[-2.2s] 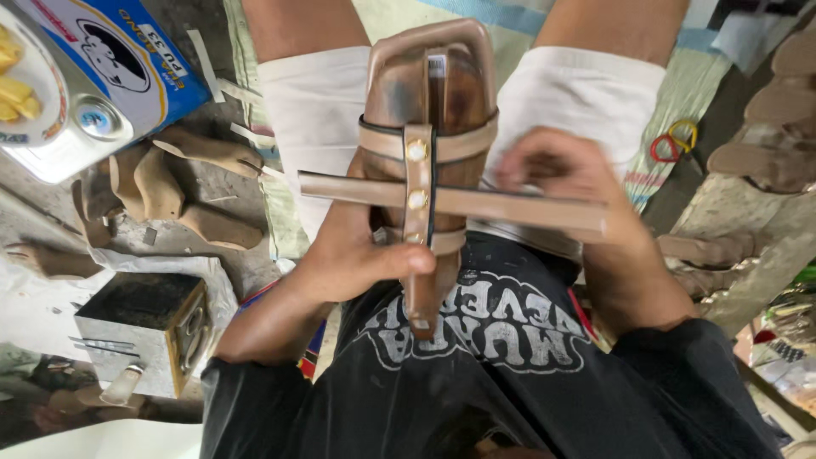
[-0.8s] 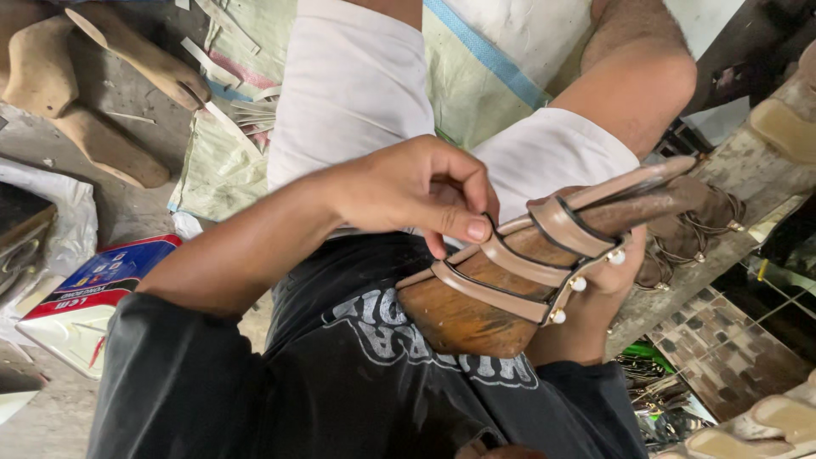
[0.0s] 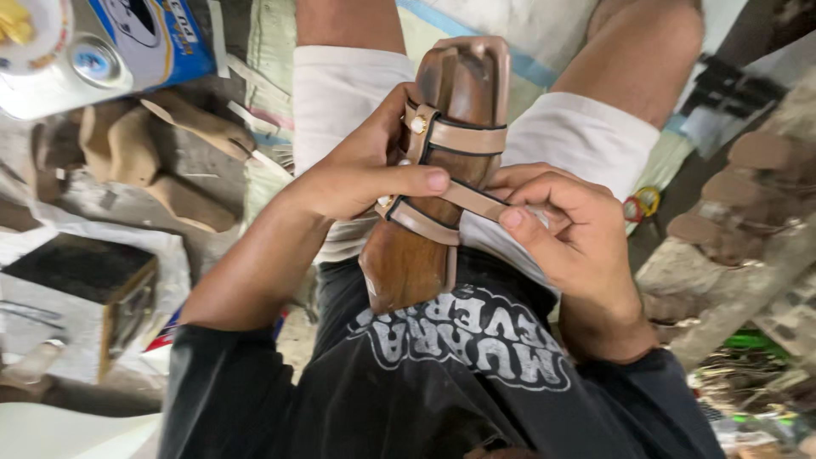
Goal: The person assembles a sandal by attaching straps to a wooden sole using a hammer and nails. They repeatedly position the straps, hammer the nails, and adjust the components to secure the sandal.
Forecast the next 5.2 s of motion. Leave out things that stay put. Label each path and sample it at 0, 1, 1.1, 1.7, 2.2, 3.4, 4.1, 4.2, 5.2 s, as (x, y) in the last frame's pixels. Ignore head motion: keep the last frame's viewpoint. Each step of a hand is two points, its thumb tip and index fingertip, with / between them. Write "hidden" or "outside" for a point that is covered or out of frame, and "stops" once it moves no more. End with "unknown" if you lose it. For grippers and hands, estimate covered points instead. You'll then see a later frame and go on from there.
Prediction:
tan strapped sandal on wooden last: (440, 176) (435, 159) (435, 162) (535, 99) (491, 49) (489, 82) (492, 77) (492, 81) (498, 73)
wooden-handled hammer: hidden hidden hidden hidden hidden (772, 231) (779, 169) (758, 153) (666, 203)
left hand: (446, 185)/(446, 97) (410, 182)/(429, 86) (405, 169)/(423, 97) (413, 188)/(427, 73) (400, 7)/outside (421, 31)/(412, 5) (422, 23)/(415, 3) (423, 23)/(414, 4) (428, 10)/outside
right hand: (503, 213)/(506, 209) (447, 216)/(447, 162) (450, 212)/(456, 163) (539, 150)/(527, 110) (632, 116)/(625, 118) (674, 205)/(742, 163) (647, 175)/(670, 149) (645, 164)/(661, 141) (606, 240)/(610, 225)

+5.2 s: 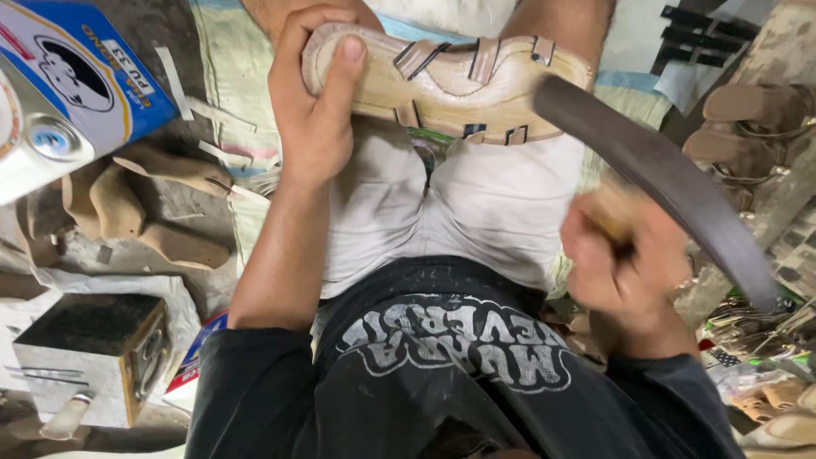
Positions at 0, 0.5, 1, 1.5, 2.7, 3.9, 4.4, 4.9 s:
tan strapped sandal on wooden last: (446, 87) (450, 75) (453, 79) (448, 79) (449, 73) stops
wooden-handled hammer: (637, 198) (586, 210) (717, 294) (573, 170) (499, 102) outside outside (564, 73)
white filler strip: hidden hidden hidden hidden hidden hidden (241, 75) (437, 170)
left hand: (354, 46)/(347, 27) (358, 35)/(349, 18) (359, 30)/(349, 13) (353, 37)/(349, 22) (367, 36)/(365, 10) (275, 50)/(262, 31) (249, 78)/(252, 73) (395, 186)/(403, 169)
right hand: (582, 243)/(585, 226) (547, 239)/(551, 217) (598, 277)/(604, 237) (566, 214)/(587, 187) (517, 163)/(529, 130) (544, 20)/outside (527, 27)/outside (481, 169)/(523, 101)

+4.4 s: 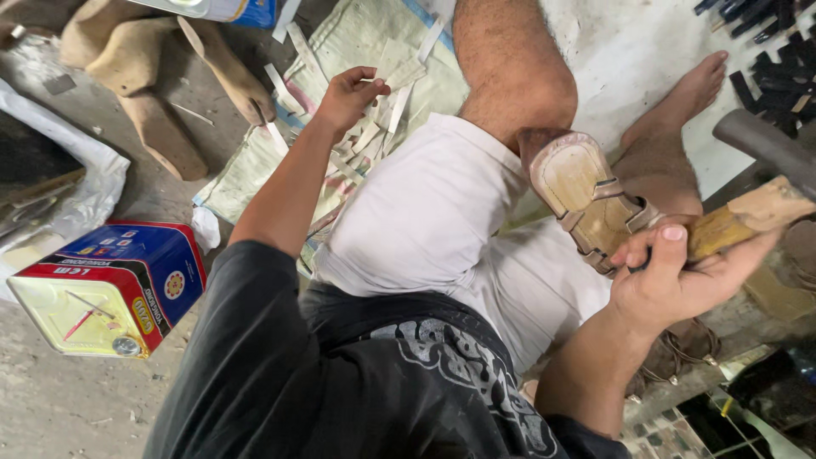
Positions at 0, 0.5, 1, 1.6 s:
tan strapped sandal on wooden last: (597, 210) (597, 210) (583, 219) (569, 213)
wooden-handled hammer: (752, 210) (691, 280) (721, 295) (652, 302)
white filler strip: (386, 66) (566, 281) (575, 235) (584, 226)
left hand: (394, 75)/(392, 70) (530, 272)/(566, 273) (537, 172)/(538, 120) (553, 188)/(540, 122)
right hand: (668, 228)/(752, 210) (590, 298)/(643, 273) (628, 277)/(682, 275) (609, 299)/(639, 283)

